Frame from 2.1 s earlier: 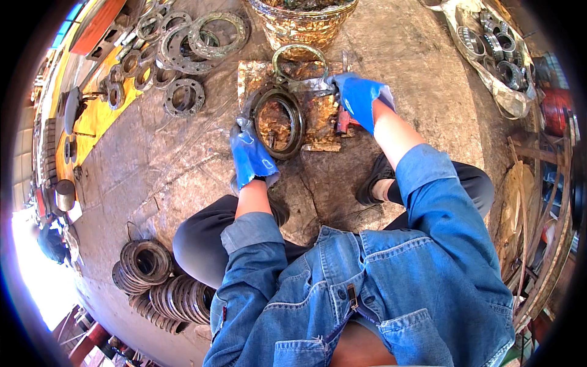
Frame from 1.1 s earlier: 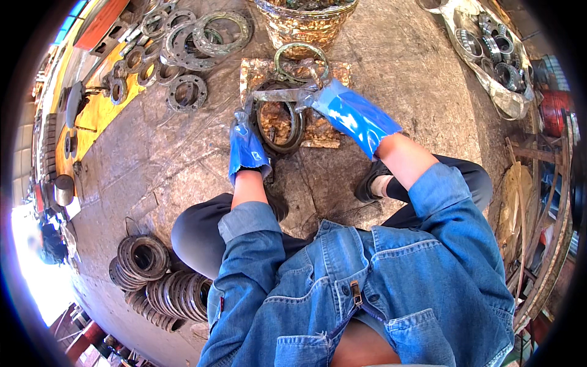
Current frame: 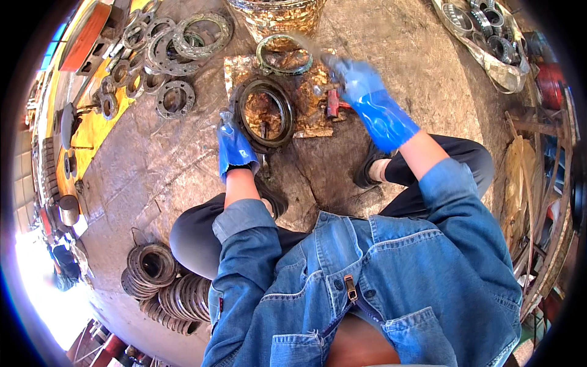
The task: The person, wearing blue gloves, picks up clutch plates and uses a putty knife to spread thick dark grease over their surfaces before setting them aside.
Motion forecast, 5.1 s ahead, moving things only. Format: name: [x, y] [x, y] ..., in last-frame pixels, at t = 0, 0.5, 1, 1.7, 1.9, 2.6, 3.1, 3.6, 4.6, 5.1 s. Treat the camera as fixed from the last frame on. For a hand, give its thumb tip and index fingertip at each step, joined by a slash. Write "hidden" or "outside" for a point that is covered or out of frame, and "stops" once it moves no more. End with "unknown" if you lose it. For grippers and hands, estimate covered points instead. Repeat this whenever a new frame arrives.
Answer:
thick dark metal ring plate: [264, 114] [263, 115] [266, 108] [267, 108] [267, 108] [269, 107] [270, 108] [269, 107] [269, 109] [282, 114]
metal putty knife: [314, 50] [313, 128] [271, 79] [291, 132] [284, 132] [280, 90] [317, 87] [299, 68] [319, 8] [347, 73]
left hand: [225, 114]/[246, 106] [226, 115]/[241, 109] [237, 101]/[246, 99] [244, 102]/[246, 98] [242, 105]/[245, 102] [243, 103]/[249, 100] [244, 104]/[248, 99] [240, 102]/[245, 99] [241, 102]/[249, 99] [268, 108]/[264, 106]
right hand: [333, 77]/[329, 63] [325, 133]/[324, 131] [297, 80]/[290, 78] [319, 126]/[318, 130] [319, 138]/[322, 143] [296, 82]/[304, 85] [337, 74]/[331, 76] [315, 54]/[309, 54] [325, 23]/[333, 17] [375, 94]/[366, 88]

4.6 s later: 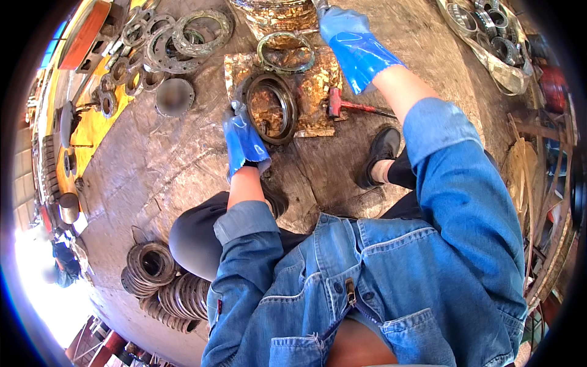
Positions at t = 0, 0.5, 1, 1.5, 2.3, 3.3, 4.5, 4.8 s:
thick dark metal ring plate: [270, 109] [283, 114] [282, 116] [286, 108] [189, 169] [231, 292] hidden hidden
metal putty knife: [321, 6] [349, 72] [288, 32] [283, 25] [273, 39] [250, 37] outside outside
left hand: [241, 101]/[249, 99] [269, 107]/[264, 105] [304, 137]/[296, 131] [309, 124]/[299, 120] [197, 188]/[197, 187] [233, 299]/[221, 296] [238, 79]/[232, 70] [301, 40]/[302, 38]
right hand: [327, 21]/[336, 15] [378, 95]/[369, 88] [369, 58]/[357, 50] [342, 23]/[332, 28] [304, 33]/[303, 31] [305, 24]/[301, 27] outside [448, 24]/[424, 22]

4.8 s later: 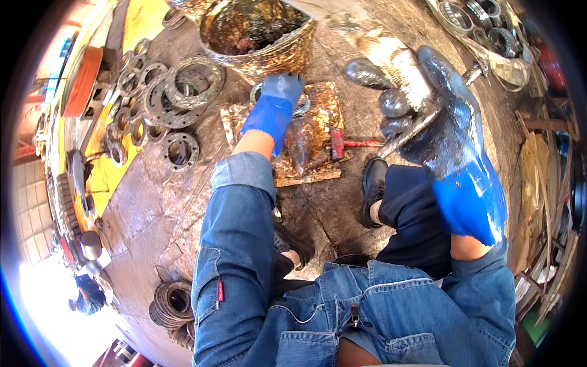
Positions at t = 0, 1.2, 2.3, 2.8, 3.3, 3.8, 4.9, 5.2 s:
thin greenish metal ring: [281, 99] [167, 129] [175, 127] [173, 129] [178, 135] [194, 145] [250, 184] [258, 162]
metal putty knife: [371, 46] [241, 165] [235, 180] [246, 176] [253, 157] [251, 139] [251, 167] [252, 120]
left hand: [292, 86]/[292, 82] [156, 182]/[155, 167] [167, 169]/[162, 159] [173, 171]/[169, 163] [173, 176]/[171, 163] [176, 183]/[174, 171] [196, 213]/[204, 200] [209, 190]/[215, 176]
right hand: [449, 73]/[420, 70] [301, 130]/[292, 139] [263, 171]/[266, 164] [261, 195]/[257, 168] [275, 180]/[271, 152] [301, 154]/[284, 140] [330, 172]/[303, 155] [311, 136]/[286, 115]

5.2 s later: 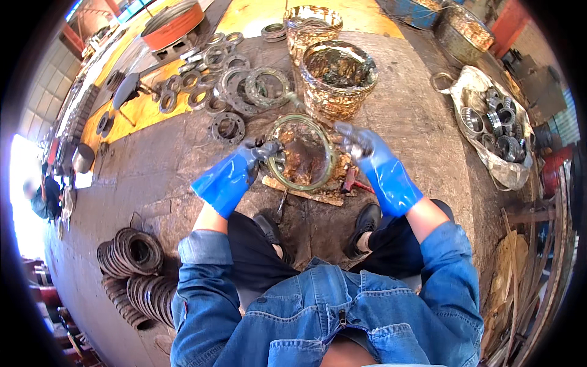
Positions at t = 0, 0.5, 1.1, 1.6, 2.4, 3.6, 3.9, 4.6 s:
thin greenish metal ring: [300, 152] [265, 118] [274, 117] [280, 128] [276, 138] [276, 143] [291, 145] [279, 140]
metal putty knife: [319, 117] [360, 107] [333, 120] [317, 104] [341, 93] [286, 142] [306, 119] [290, 134]
left hand: [271, 141]/[276, 140] [248, 131]/[249, 127] [254, 131]/[255, 126] [264, 141]/[264, 131] [260, 141]/[262, 133] [254, 135]/[255, 130] [265, 133]/[267, 131] [255, 130]/[254, 128]
right hand: [346, 141]/[338, 123] [385, 118]/[374, 120] [352, 124]/[347, 129] [348, 120]/[341, 121] [354, 106]/[351, 109] [324, 157]/[319, 150] [328, 145]/[324, 134] [325, 154]/[323, 146]

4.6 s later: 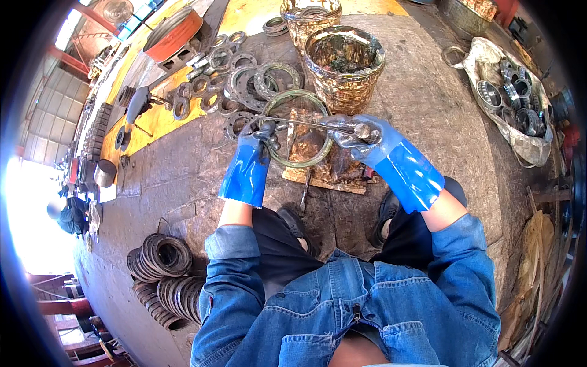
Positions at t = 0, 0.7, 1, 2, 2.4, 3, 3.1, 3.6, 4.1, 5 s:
thin greenish metal ring: [296, 128] [286, 121] [271, 114] [295, 110] [301, 122] [296, 122] [295, 120] [298, 137] [287, 148] [278, 125]
metal putty knife: [303, 123] [328, 98] [343, 91] [362, 61] [381, 58] [409, 72] [417, 80] [299, 124] [305, 123] [339, 110]
left hand: [270, 121]/[269, 119] [263, 116]/[266, 112] [256, 112]/[257, 109] [284, 107]/[282, 103] [296, 131]/[289, 123] [286, 115]/[284, 109] [285, 111]/[285, 107] [272, 121]/[274, 120] [275, 131]/[275, 130] [251, 124]/[253, 124]
right hand: [342, 140]/[338, 132] [351, 107]/[347, 106] [363, 93]/[358, 95] [370, 45]/[377, 43] [394, 55]/[399, 57] [434, 72]/[430, 76] [438, 72]/[433, 77] [346, 140]/[337, 129] [356, 140]/[334, 125] [365, 98]/[363, 106]

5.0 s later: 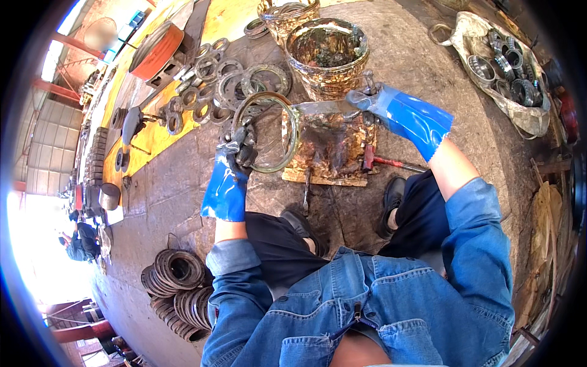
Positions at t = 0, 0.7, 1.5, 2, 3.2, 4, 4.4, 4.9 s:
thin greenish metal ring: [266, 131] [249, 121] [240, 104] [237, 106] [279, 95] [300, 103] [285, 109] [284, 121]
metal putty knife: [326, 107] [318, 124] [296, 151] [343, 57] [308, 76] [314, 96] [320, 110] [287, 110]
left hand: [238, 134]/[240, 134] [222, 132]/[226, 129] [208, 116]/[214, 106] [210, 115]/[217, 105] [261, 118]/[257, 110] [297, 73]/[280, 66] [275, 96]/[267, 94] [268, 118]/[268, 107]
right hand: [350, 91]/[350, 99] [349, 113]/[342, 116] [337, 148]/[344, 154] [351, 67]/[352, 68] [347, 80]/[337, 86] [330, 95]/[323, 94] [343, 105]/[338, 105] [318, 128]/[314, 125]

